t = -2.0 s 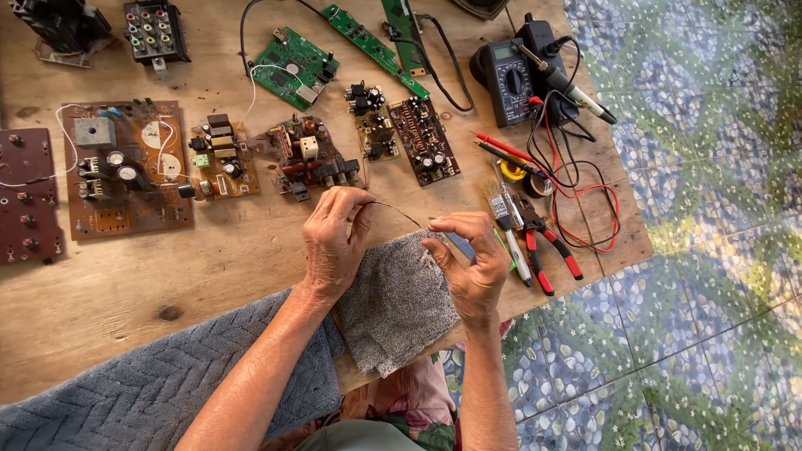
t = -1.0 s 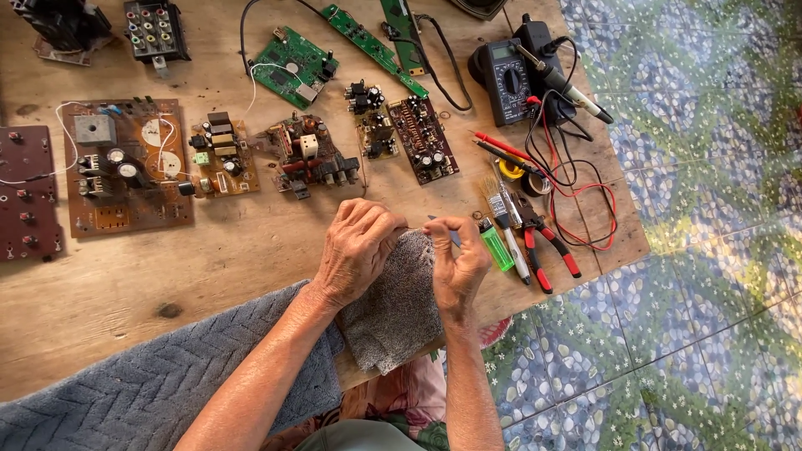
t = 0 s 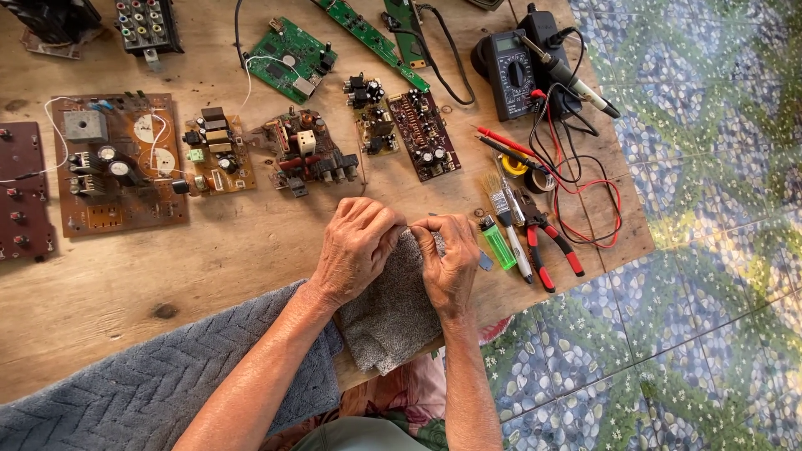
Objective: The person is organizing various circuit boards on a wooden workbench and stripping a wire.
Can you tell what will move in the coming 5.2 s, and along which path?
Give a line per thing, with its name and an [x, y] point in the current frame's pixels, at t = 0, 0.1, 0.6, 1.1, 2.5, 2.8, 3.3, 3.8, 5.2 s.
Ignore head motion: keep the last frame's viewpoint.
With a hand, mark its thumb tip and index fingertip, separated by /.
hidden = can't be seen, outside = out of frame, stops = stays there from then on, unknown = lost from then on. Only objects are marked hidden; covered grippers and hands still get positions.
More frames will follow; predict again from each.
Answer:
right hand: [416, 223]/[417, 230] [416, 223]/[416, 230] [416, 221]/[417, 232] [437, 218]/[421, 225] [420, 220]/[420, 238] [432, 220]/[425, 242] [417, 221]/[425, 203] [411, 222]/[413, 216] [413, 219]/[417, 220]

